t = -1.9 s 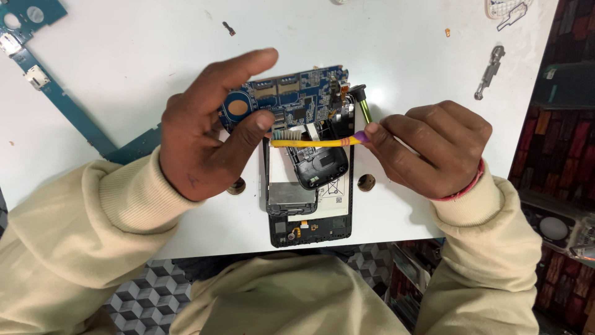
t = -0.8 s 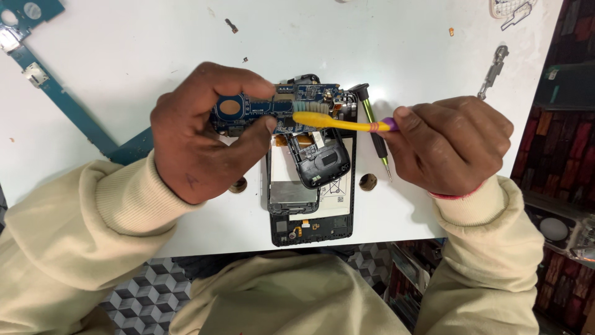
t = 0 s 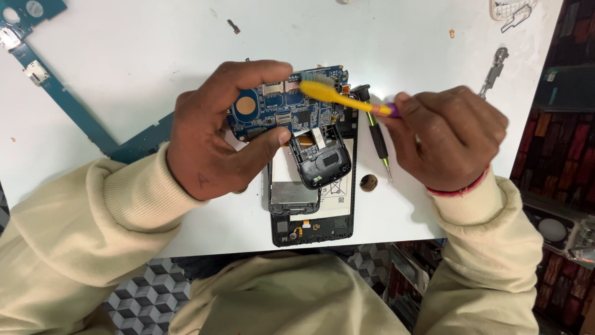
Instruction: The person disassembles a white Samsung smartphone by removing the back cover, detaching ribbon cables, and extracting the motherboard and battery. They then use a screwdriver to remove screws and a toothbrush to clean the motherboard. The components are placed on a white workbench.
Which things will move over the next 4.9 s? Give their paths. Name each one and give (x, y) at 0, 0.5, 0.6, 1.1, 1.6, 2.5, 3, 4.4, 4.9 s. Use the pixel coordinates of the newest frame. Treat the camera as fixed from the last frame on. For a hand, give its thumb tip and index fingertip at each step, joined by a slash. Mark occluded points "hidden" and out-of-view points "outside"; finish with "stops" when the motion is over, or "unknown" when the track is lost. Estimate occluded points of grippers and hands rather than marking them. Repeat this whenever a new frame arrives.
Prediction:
blue phone motherboard: (289, 101) (294, 99) (297, 100) (304, 106) (310, 113) (312, 109) (314, 111) (314, 116) (309, 106)
yellow and purple toothbrush: (364, 106) (356, 114) (344, 132) (329, 142) (332, 136) (343, 125) (340, 130) (333, 142) (346, 127)
left hand: (282, 130)/(282, 75) (280, 135)/(283, 64) (276, 135)/(283, 64) (285, 139)/(299, 61) (290, 147)/(290, 64) (260, 131)/(280, 57) (271, 124)/(267, 48) (260, 135)/(252, 51) (280, 135)/(253, 42)
right hand: (373, 112)/(402, 115) (367, 121)/(395, 121) (358, 127)/(384, 128) (344, 135)/(367, 132) (350, 123)/(377, 128) (356, 127)/(375, 111) (356, 124)/(380, 117) (357, 132)/(376, 137) (359, 124)/(386, 120)

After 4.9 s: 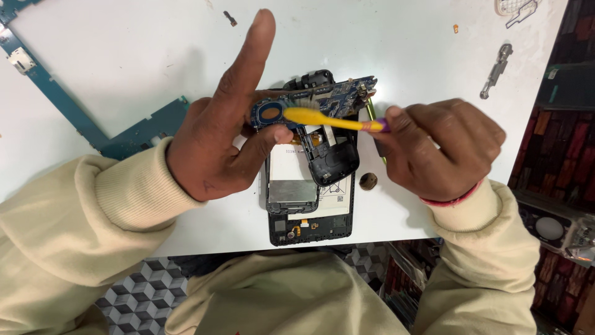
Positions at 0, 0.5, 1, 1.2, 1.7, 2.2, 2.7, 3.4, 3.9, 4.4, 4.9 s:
blue phone motherboard: (314, 102) (309, 104) (310, 105) (310, 105) (310, 105) (310, 106) (306, 107) (307, 106) (306, 107) (302, 110) (300, 108)
yellow and purple toothbrush: (351, 125) (358, 116) (357, 120) (368, 112) (367, 113) (366, 118) (377, 111) (381, 115) (373, 114) (369, 119) (375, 121)
left hand: (283, 132)/(258, 35) (283, 127)/(297, 63) (285, 129)/(297, 69) (283, 125)/(294, 69) (280, 126)/(301, 71) (280, 126)/(301, 69) (276, 122)/(297, 75) (280, 118)/(296, 84) (281, 121)/(298, 85) (278, 123)/(296, 83) (279, 119)/(292, 78)
right hand: (364, 121)/(392, 118) (372, 109)/(395, 105) (372, 117)/(393, 110) (380, 115)/(401, 103) (379, 118)/(398, 101) (387, 121)/(403, 108) (397, 113)/(416, 105) (400, 115)/(417, 104) (392, 115)/(407, 100) (391, 119)/(405, 103) (396, 119)/(414, 105)

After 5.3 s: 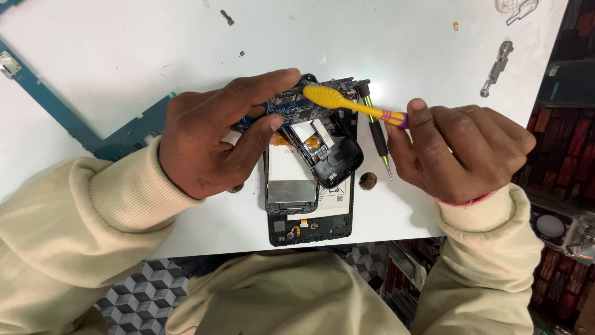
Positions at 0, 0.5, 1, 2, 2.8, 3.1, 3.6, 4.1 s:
blue phone motherboard: (297, 103) (298, 101) (290, 99) (287, 86) (278, 80) (278, 81) (286, 87) (290, 93)
yellow and purple toothbrush: (372, 112) (354, 127) (388, 97) (368, 120) (385, 109) (389, 110) (364, 120) (388, 96)
left hand: (278, 116)/(287, 72) (279, 118)/(292, 72) (269, 112)/(278, 60) (265, 100)/(267, 46) (257, 96)/(253, 37) (258, 95)/(254, 36) (265, 99)/(264, 51) (265, 106)/(269, 60)
right hand: (391, 117)/(408, 96) (379, 126)/(397, 119) (407, 103)/(430, 97) (388, 114)/(414, 117) (396, 111)/(423, 107) (399, 109)/(425, 109) (390, 113)/(417, 118) (400, 104)/(425, 107)

